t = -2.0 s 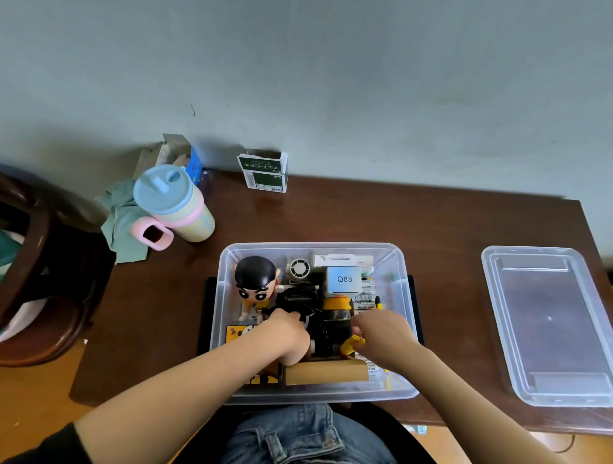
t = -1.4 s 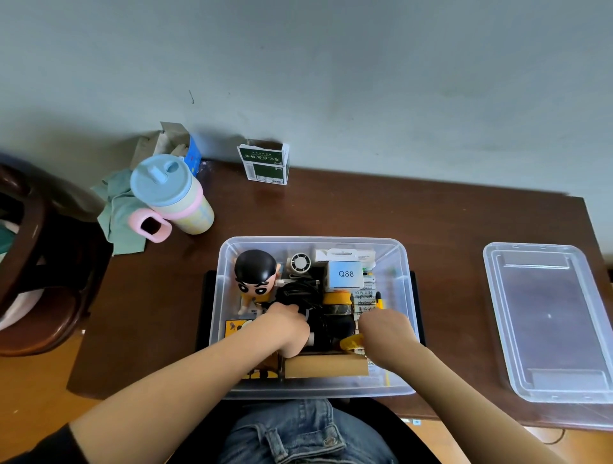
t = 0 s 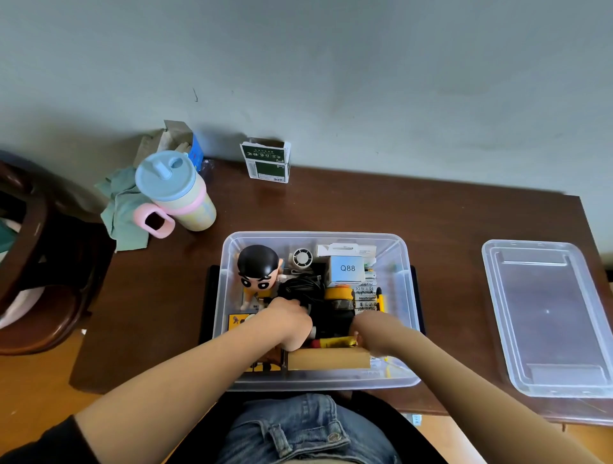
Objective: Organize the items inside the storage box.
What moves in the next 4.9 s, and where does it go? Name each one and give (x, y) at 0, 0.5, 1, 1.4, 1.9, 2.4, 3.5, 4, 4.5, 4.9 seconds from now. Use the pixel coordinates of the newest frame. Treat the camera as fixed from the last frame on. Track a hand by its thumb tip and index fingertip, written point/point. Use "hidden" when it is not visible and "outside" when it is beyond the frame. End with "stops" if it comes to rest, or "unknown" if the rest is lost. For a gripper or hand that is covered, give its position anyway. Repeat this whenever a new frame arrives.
clear plastic storage box with black latches: (315, 311) (315, 311) (315, 311) (315, 311) (315, 311) (315, 311) (315, 311) (315, 311) (316, 313) (327, 302)
yellow tube with red cap: (334, 342) (328, 346) (346, 333) (345, 336) (343, 339) (342, 343) (342, 343) (342, 343) (342, 343) hidden
yellow utility knife: (381, 306) (381, 306) (381, 306) (381, 306) (381, 306) (380, 300) (363, 291) (365, 292) (381, 295) (381, 295)
left hand: (293, 325)/(301, 325) (293, 326)/(298, 325) (292, 326)/(294, 326) (293, 326)/(295, 325) (292, 328)/(296, 325) (315, 327)/(307, 328) (290, 301)/(295, 304) (244, 286)/(254, 264) (228, 273)/(223, 257) (240, 258)/(235, 244)
right hand: (370, 336)/(353, 337) (342, 339)/(341, 337) (354, 317)/(351, 322) (340, 332)/(331, 340) (347, 324)/(339, 326) (381, 329)/(375, 336) (378, 315)/(367, 313) (379, 324)/(368, 317) (404, 292)/(406, 278) (409, 286)/(405, 293)

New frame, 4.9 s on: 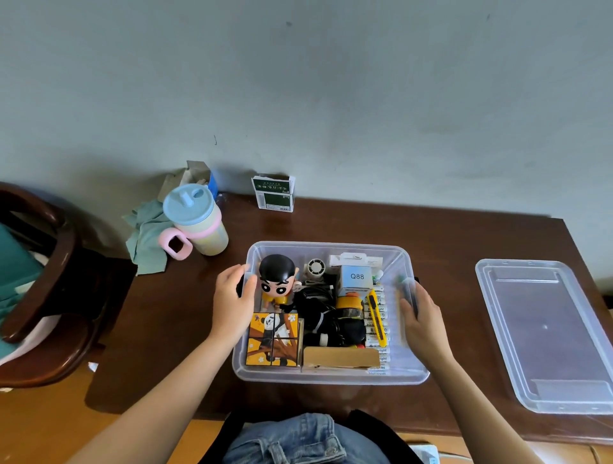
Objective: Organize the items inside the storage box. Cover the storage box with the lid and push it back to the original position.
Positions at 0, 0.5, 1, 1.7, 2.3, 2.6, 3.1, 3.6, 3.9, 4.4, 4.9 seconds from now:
clear plastic storage box with black latches: (329, 312) (337, 302) (341, 306) stops
clear plastic lid: (545, 332) (545, 332) (545, 332) (533, 332) (552, 316) (586, 276) (524, 248) (381, 276) (341, 290) (340, 297) (337, 299)
left hand: (251, 274)/(246, 262) (261, 264)/(257, 254) (330, 255)/(339, 241) (509, 348)/(487, 329) (545, 331)/(525, 306) (574, 336)/(585, 305) (527, 283)/(494, 258) (314, 282)/(316, 300) (260, 285)/(254, 282) (256, 290)/(245, 268) (261, 282)/(247, 252)
right hand: (405, 298)/(401, 303) (413, 292)/(411, 300) (459, 302)/(458, 289) outside outside outside outside (478, 265)/(478, 250) (427, 282)/(429, 276) (423, 287)/(424, 281) (417, 281)/(430, 255)

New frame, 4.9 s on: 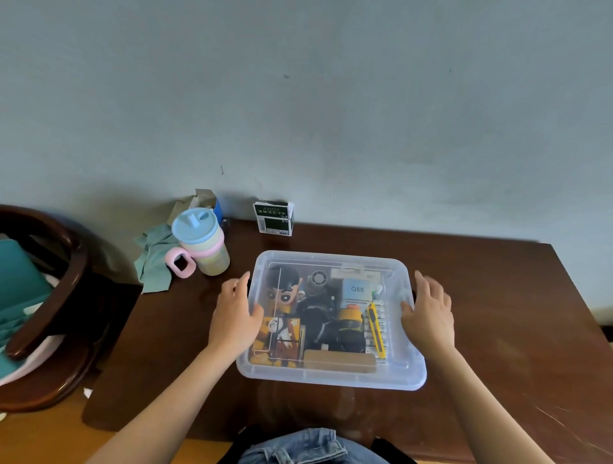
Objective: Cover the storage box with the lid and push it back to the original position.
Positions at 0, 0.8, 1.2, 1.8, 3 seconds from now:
left hand: (257, 298)/(246, 269) (270, 277)/(257, 250) (262, 289)/(244, 268) (225, 291)/(241, 308) (238, 267)/(248, 271)
right hand: (405, 298)/(417, 274) (402, 280)/(417, 262) (403, 303)/(421, 285) (443, 324)/(419, 334) (429, 290)/(399, 296)

